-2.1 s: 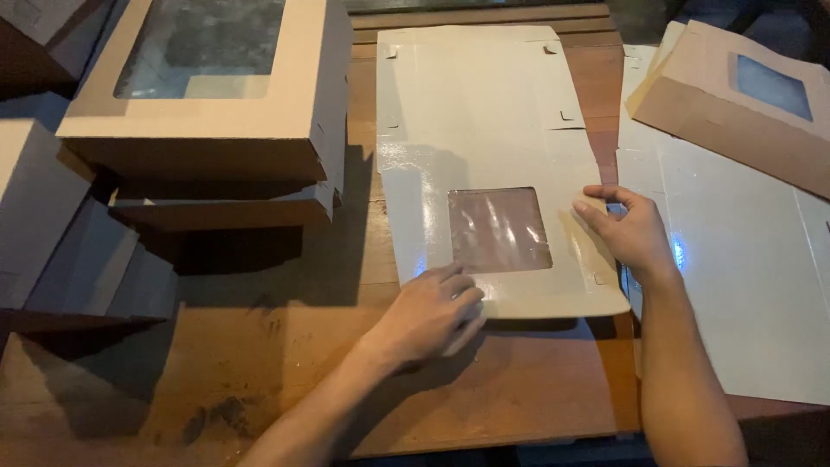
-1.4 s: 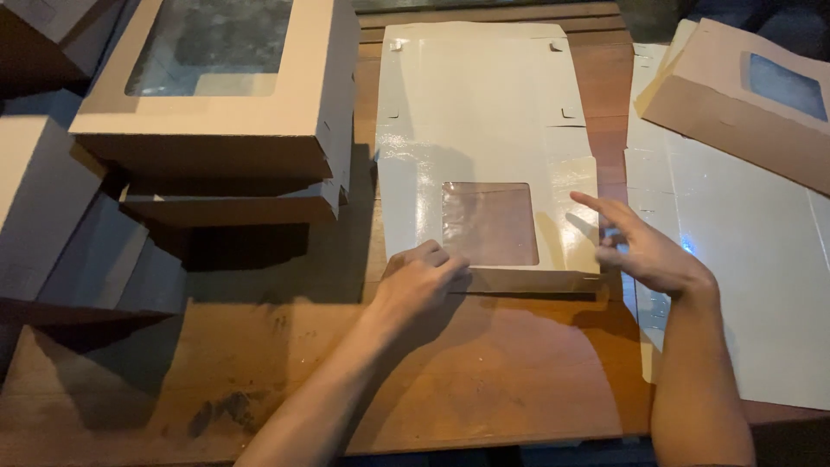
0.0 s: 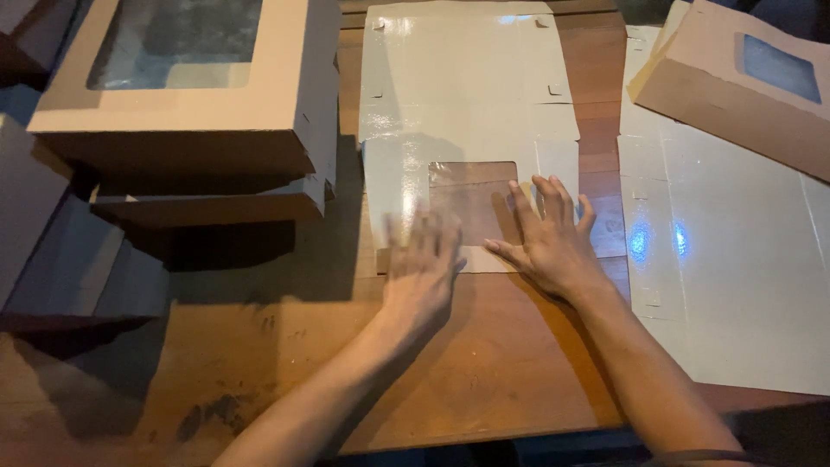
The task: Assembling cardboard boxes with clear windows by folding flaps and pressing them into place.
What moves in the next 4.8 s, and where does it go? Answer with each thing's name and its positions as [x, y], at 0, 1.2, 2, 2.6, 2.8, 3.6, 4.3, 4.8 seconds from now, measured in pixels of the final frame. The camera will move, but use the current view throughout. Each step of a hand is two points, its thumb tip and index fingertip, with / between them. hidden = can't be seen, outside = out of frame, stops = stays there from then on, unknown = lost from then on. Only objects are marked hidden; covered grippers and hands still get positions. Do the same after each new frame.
left hand: [468, 257]/[458, 217] [445, 256]/[459, 230] [479, 264]/[484, 256] [438, 247]/[450, 237] [421, 237]/[436, 227] [391, 243]/[412, 213] [404, 264]/[411, 263] [417, 261]/[410, 238]
right hand: [486, 245]/[513, 185] [499, 255]/[490, 235] [490, 257]/[483, 242] [506, 258]/[496, 236] [533, 248]/[523, 224] [552, 266]/[557, 209] [585, 274]/[560, 248] [582, 271]/[563, 277]

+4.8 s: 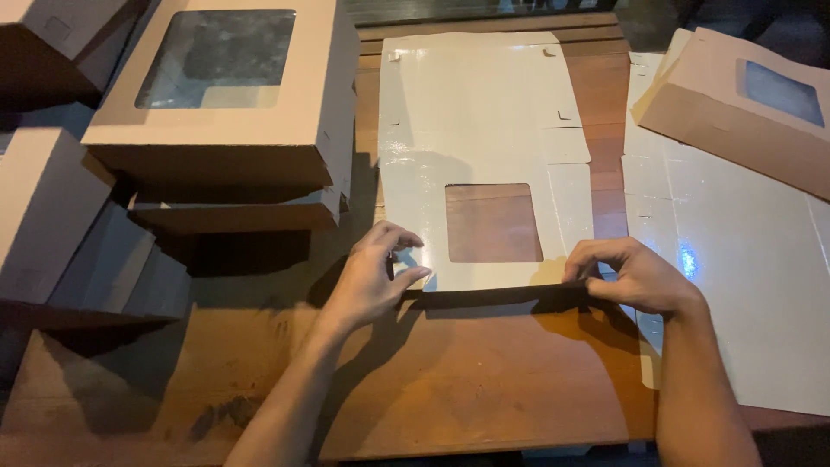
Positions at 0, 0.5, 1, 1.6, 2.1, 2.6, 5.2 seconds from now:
flat cardboard box blank with clear window: [485, 160] [481, 155] [478, 152] [475, 147] [479, 153] [483, 153] [460, 277]
left hand: [426, 270]/[421, 248] [440, 324]/[439, 280] [425, 259]/[424, 266] [422, 251]/[427, 250] [412, 282]/[417, 280] [426, 255]/[396, 228] unknown
right hand: [588, 284]/[569, 289] [592, 269]/[577, 272] [596, 242]/[604, 206] [552, 262]/[545, 256] [566, 282]/[559, 277] [564, 285]/[542, 241] [671, 219]/[693, 190]

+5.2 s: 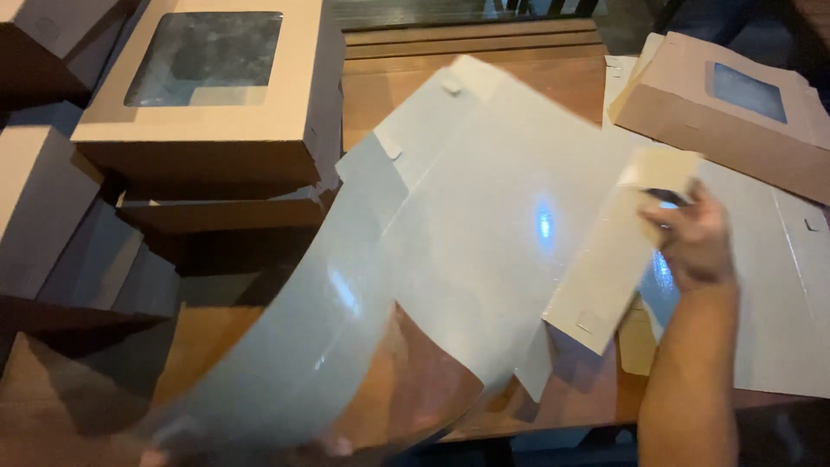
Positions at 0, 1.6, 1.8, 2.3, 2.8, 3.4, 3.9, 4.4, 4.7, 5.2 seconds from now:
flat cardboard box blank with clear window: [447, 272] [541, 244] [542, 228] [556, 220] stops

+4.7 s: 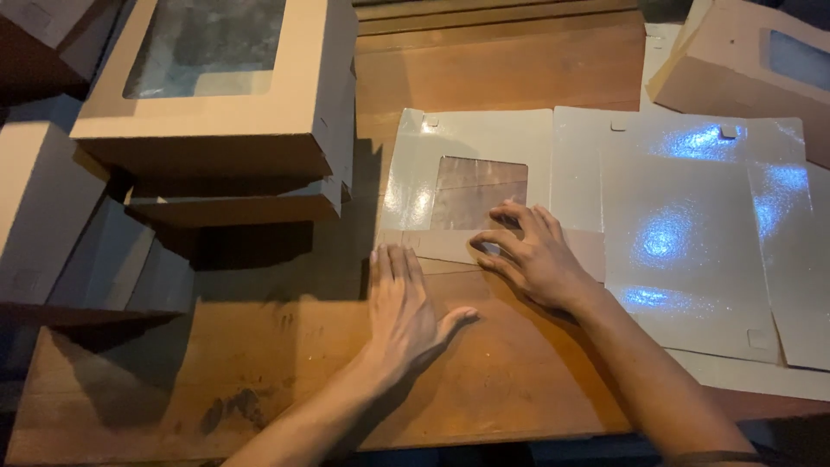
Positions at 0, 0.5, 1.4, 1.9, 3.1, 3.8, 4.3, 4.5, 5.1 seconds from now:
left hand: [477, 319]/[406, 254] [484, 321]/[414, 255] [492, 333]/[449, 260] [504, 338]/[458, 258] [481, 320]/[431, 256] [456, 300]/[406, 258] [453, 300]/[394, 259] [452, 300]/[394, 258] [467, 308]/[417, 257]
right hand: [480, 260]/[479, 238] [478, 262]/[479, 238] [466, 256]/[479, 236] [467, 253]/[480, 238] [464, 253]/[481, 234] [465, 255]/[482, 235] [470, 264]/[503, 206] [494, 268]/[530, 197] [520, 274]/[539, 197]

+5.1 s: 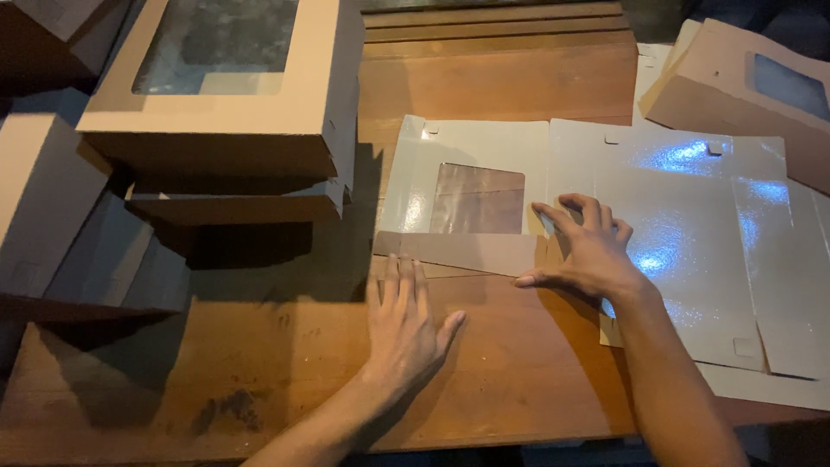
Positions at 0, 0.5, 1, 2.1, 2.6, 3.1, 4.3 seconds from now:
left hand: [464, 312]/[415, 262] [477, 324]/[424, 262] [487, 331]/[444, 265] [492, 253]/[451, 230] [482, 254]/[445, 225] [447, 260]/[412, 228] [450, 260]/[413, 226]
right hand: [516, 281]/[535, 206] [528, 286]/[540, 210] [526, 283]/[558, 208] [505, 270]/[533, 195] [503, 269]/[526, 190] [505, 274]/[525, 190] [532, 295]/[535, 201]

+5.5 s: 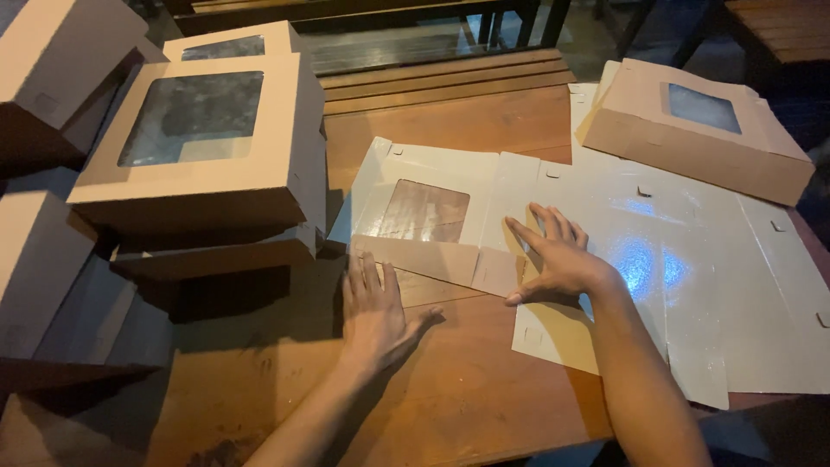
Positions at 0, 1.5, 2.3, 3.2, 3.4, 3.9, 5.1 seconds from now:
left hand: [439, 311]/[388, 268] [487, 347]/[435, 291] [504, 349]/[457, 287] [509, 360]/[484, 295] [511, 361]/[487, 300] [516, 367]/[503, 298] [404, 282]/[379, 282]
right hand: [503, 312]/[507, 221] [501, 312]/[505, 220] [502, 311]/[504, 220] [503, 306]/[505, 219] [503, 307]/[505, 219] [504, 306]/[504, 219] [496, 281]/[509, 277]

